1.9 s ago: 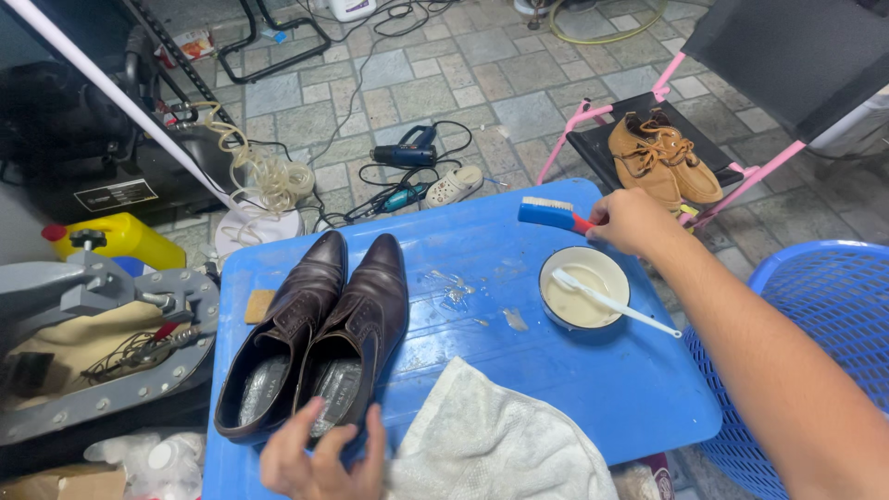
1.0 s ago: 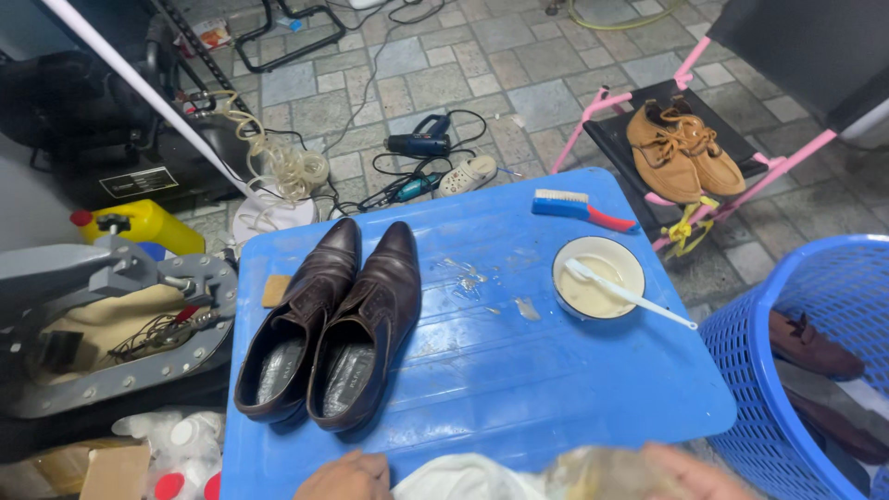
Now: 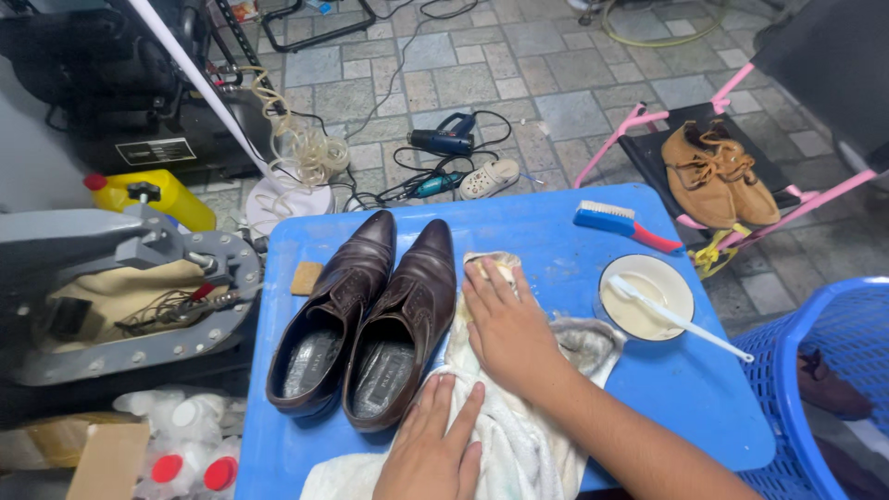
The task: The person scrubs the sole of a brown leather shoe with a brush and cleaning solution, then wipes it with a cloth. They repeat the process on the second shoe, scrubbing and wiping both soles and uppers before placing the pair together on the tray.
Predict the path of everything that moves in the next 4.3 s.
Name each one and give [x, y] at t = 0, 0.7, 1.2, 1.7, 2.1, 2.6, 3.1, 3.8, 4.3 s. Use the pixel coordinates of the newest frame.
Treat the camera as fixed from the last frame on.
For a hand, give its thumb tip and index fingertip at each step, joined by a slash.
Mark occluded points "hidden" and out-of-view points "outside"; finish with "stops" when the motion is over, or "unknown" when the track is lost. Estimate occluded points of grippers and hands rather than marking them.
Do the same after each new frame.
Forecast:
white cloth: [507, 410] [508, 428] [452, 475] [523, 476] [497, 481] stops
dark brown leather shoe: [404, 322] [404, 322] [404, 322] [404, 322] [410, 312] [440, 361] [427, 364] [434, 362] [436, 368]
white toothbrush: [676, 319] [676, 319] [676, 319] [676, 319] [671, 311] [714, 310] [742, 322] [738, 335] [637, 341]
left hand: [478, 445]/[477, 381] [475, 457]/[480, 389] outside/[516, 488] [516, 455]/[509, 427] [430, 357]/[406, 343] [436, 385]/[410, 372] [423, 379]/[406, 371] [433, 381]/[417, 381] [436, 380]/[420, 392]
right hand: [471, 320]/[468, 276] [512, 333]/[535, 291] outside/[606, 470] [722, 403]/[736, 390] [690, 331]/[684, 311] [734, 328]/[746, 316] [773, 348]/[766, 322] [775, 357]/[767, 338] [664, 370]/[651, 334]

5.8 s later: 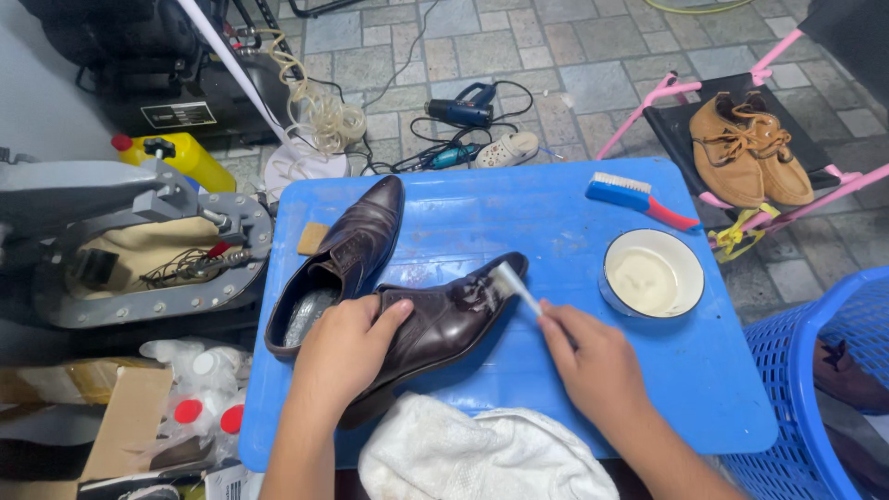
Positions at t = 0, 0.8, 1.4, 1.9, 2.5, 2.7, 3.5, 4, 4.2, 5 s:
dark brown leather shoe: [424, 331] [437, 324] [440, 327] [432, 322] [433, 324] [426, 319] [433, 318] [437, 326] [440, 321] [434, 319]
white toothbrush: [535, 306] [528, 315] [537, 298] [494, 320] [529, 270] [511, 286] [535, 270] [494, 342] [494, 344] [466, 369]
left hand: [405, 304]/[380, 333] [417, 298]/[386, 330] [403, 299]/[396, 334] [422, 317]/[416, 345] [419, 323]/[412, 350] [392, 302]/[392, 325] [403, 307]/[404, 333] [431, 328]/[425, 362] [426, 333]/[426, 358] [422, 354]/[411, 330]
right hand: [540, 331]/[541, 316] [547, 333]/[549, 313] [550, 331]/[549, 307] [510, 349]/[506, 326] [534, 290]/[534, 283] [524, 304]/[523, 290] [537, 287]/[540, 274] [501, 367]/[503, 352] [497, 377]/[497, 365] [480, 387]/[478, 370]

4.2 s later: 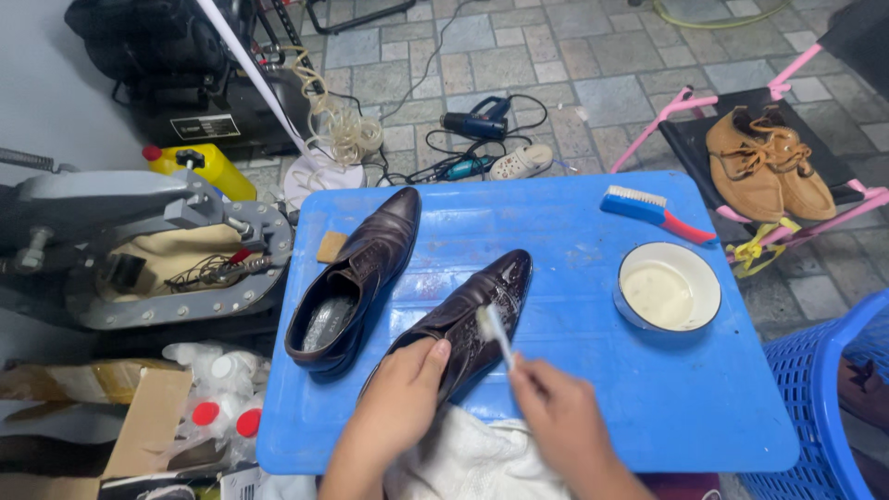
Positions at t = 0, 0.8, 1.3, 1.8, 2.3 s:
white toothbrush: [508, 354] [481, 379] [493, 355] [481, 389] [485, 372]
left hand: [442, 342]/[441, 367] [437, 362]/[427, 338] [428, 347]/[424, 332] [421, 342]/[421, 329] [422, 339]/[422, 326]
right hand: [512, 388]/[512, 375] [495, 397]/[493, 380] [503, 377]/[499, 366] [495, 406]/[492, 388] [498, 390]/[497, 375]

